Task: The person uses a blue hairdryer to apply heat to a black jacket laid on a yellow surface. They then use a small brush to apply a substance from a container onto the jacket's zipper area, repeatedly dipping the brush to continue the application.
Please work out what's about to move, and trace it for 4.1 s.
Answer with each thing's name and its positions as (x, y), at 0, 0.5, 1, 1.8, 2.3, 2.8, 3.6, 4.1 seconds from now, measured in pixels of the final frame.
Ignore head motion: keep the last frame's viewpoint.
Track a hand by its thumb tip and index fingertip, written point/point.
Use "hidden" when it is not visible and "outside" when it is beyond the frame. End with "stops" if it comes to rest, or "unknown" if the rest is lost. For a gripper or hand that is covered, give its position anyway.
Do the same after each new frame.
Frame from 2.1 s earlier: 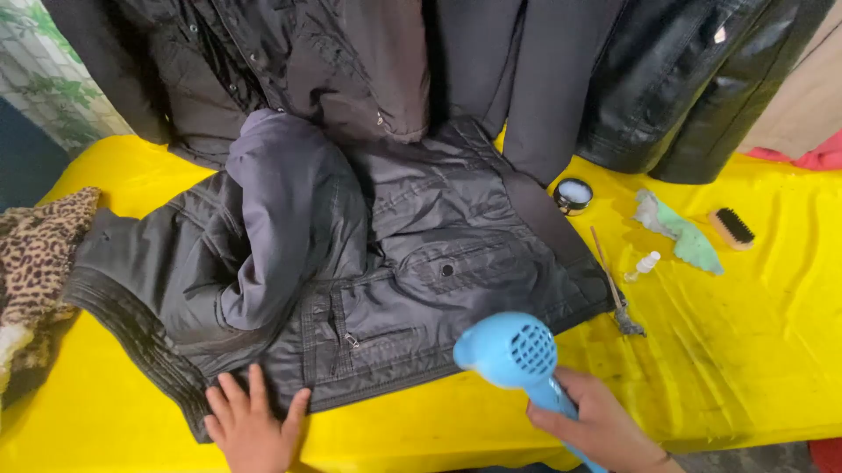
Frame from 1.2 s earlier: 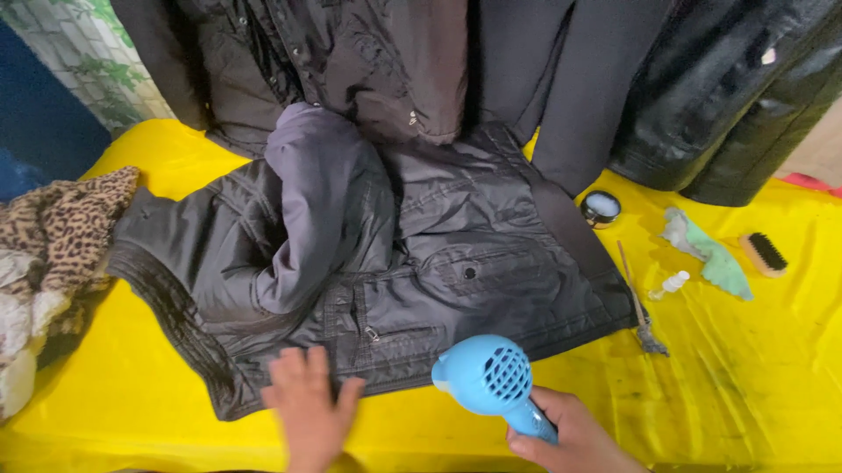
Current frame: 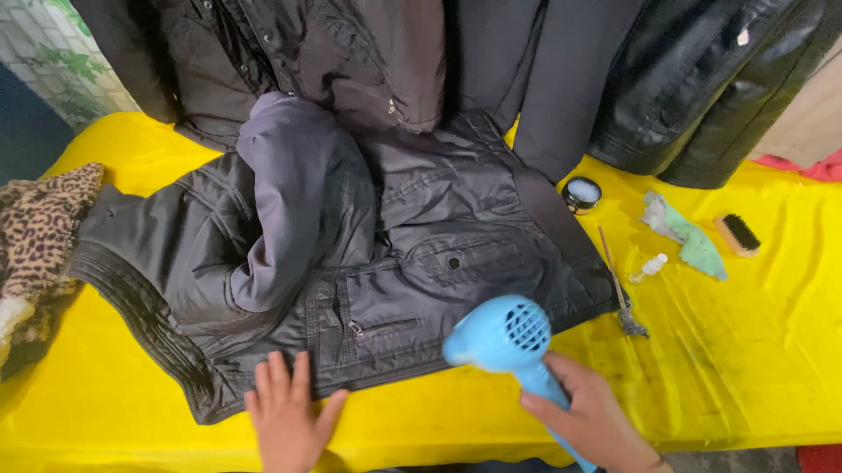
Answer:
blue hairdryer: (509, 344) (464, 336) (375, 367) (352, 387) (340, 395) (373, 383) (364, 376) (394, 375)
left hand: (346, 390)/(301, 350) (292, 388)/(240, 365) (404, 411)/(377, 374) (397, 429)/(376, 419) unknown
right hand: (522, 394)/(522, 371) (478, 389)/(487, 367) (401, 420)/(409, 404) (382, 439)/(383, 422) (380, 443)/(367, 413) (404, 437)/(401, 420) (380, 449)/(372, 409) (403, 443)/(405, 417)

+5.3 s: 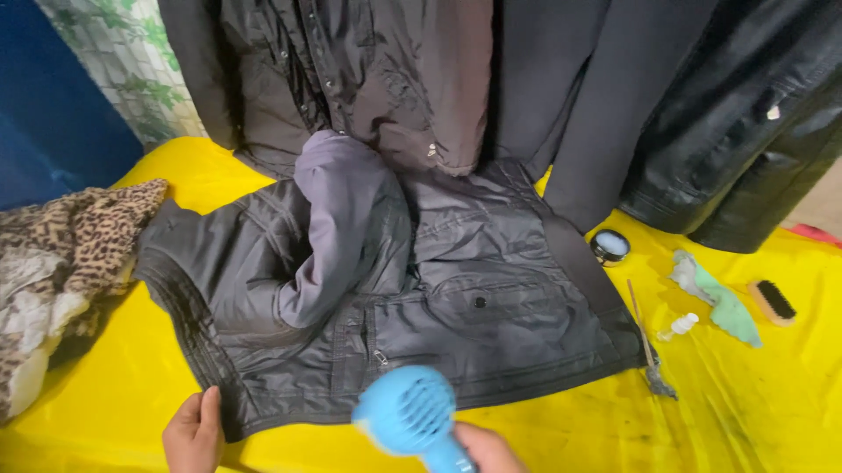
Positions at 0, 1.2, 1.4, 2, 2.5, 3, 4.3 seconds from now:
blue hairdryer: (412, 417) (432, 401) (500, 381) (568, 379) (577, 382) (574, 387) (631, 374)
left hand: (212, 393)/(205, 426) (333, 394)/(305, 369) (322, 392)/(292, 370) (407, 419)/(387, 376) (460, 442)/(447, 392) (458, 444)/(441, 393) (456, 445)/(440, 393)
right hand: (435, 460)/(427, 443) (447, 447)/(439, 427) (505, 439)/(504, 432) (566, 441)/(563, 433) (579, 443)/(576, 432) (577, 438)/(572, 429) (629, 422)/(629, 410)

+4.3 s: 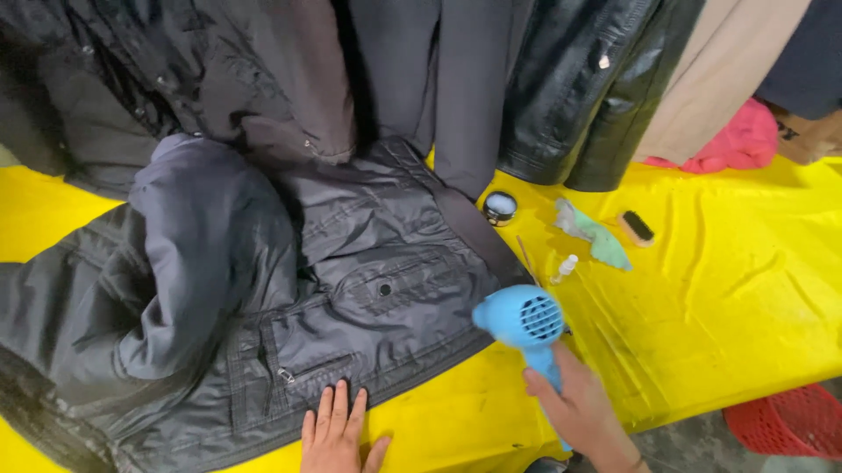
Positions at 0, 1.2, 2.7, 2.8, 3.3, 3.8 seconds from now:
blue hairdryer: (525, 326) (541, 333) (523, 336) (518, 332) stops
left hand: (388, 434)/(363, 389) (466, 403)/(449, 357) (446, 435)/(427, 386) stops
right hand: (527, 371)/(529, 359) (548, 379)/(553, 381) (531, 376)/(527, 358) (527, 371)/(523, 361) (519, 372)/(518, 366) (521, 371)/(515, 348)

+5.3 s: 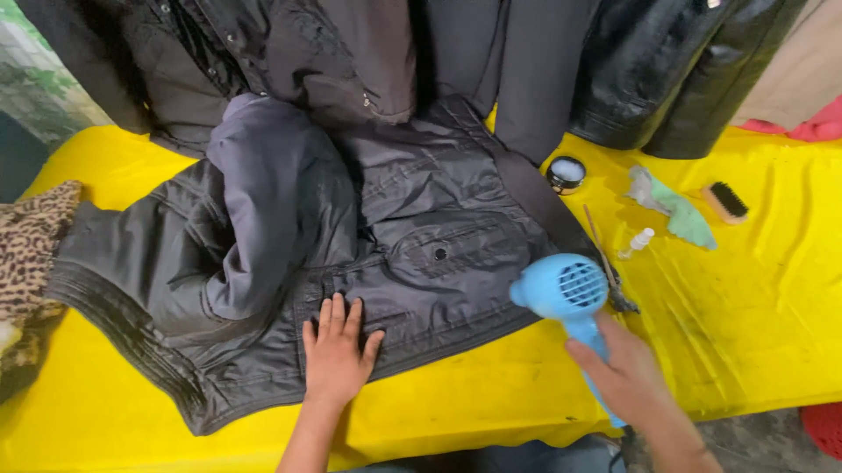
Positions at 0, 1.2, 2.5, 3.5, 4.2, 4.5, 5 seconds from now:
blue hairdryer: (566, 296) (781, 267) (738, 274) stops
thin stick brush with gray tip: (603, 260) (603, 260) (600, 255) (542, 268) (553, 271) (574, 256) (577, 260)
left hand: (385, 334)/(362, 301) (374, 336)/(350, 307) (352, 334)/(330, 305) (460, 339)/(450, 301) (491, 325)/(485, 296) stops
right hand: (570, 344)/(573, 328) (785, 282)/(757, 284) (601, 286)/(610, 284) (505, 301)/(513, 292) (529, 300)/(532, 291) (535, 294)/(542, 292) (555, 290)/(562, 285)

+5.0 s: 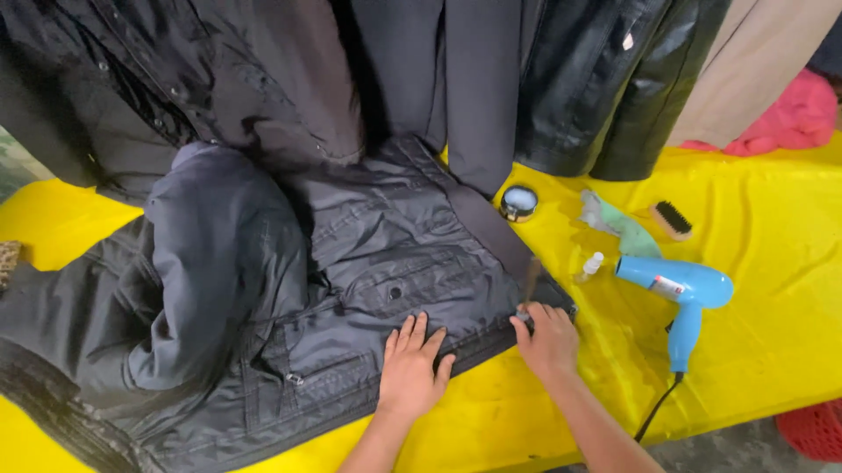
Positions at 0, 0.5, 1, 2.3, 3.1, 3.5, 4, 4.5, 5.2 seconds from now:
thin stick brush with gray tip: (529, 289) (513, 307) (476, 328) (523, 314) (545, 296) (512, 315) (492, 331) (498, 344) (495, 346)
left hand: (451, 357)/(443, 330) (448, 358)/(443, 332) (436, 361)/(445, 331) stops
right hand: (513, 318)/(521, 313) (493, 336)/(504, 327) (452, 359)/(462, 351) (487, 332)/(494, 324) (506, 316)/(514, 309) (483, 331)/(492, 323) (455, 352)/(464, 342) (467, 354)/(469, 347) (457, 365)/(462, 354)

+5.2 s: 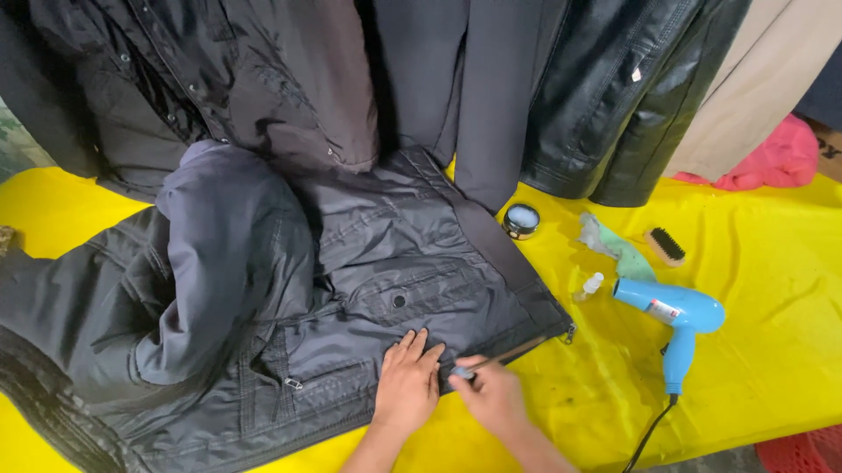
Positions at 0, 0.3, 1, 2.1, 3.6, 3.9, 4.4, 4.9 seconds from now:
thin stick brush with gray tip: (496, 359) (541, 321) (559, 317) (577, 226) (574, 249) (567, 320) (576, 349) (582, 354)
left hand: (434, 368)/(442, 347) (434, 369)/(441, 348) (370, 390)/(345, 359) (430, 368)/(408, 332) (430, 368)/(409, 331) (426, 369)/(411, 342) (275, 449)/(250, 427) (263, 304)/(203, 237)
right hand: (457, 377)/(462, 366) (505, 335)/(512, 326) (516, 329)/(520, 322) (549, 212)/(545, 212) (555, 243)/(540, 248) (530, 313)/(531, 317) (532, 327)/(534, 334) (540, 332)/(537, 344)

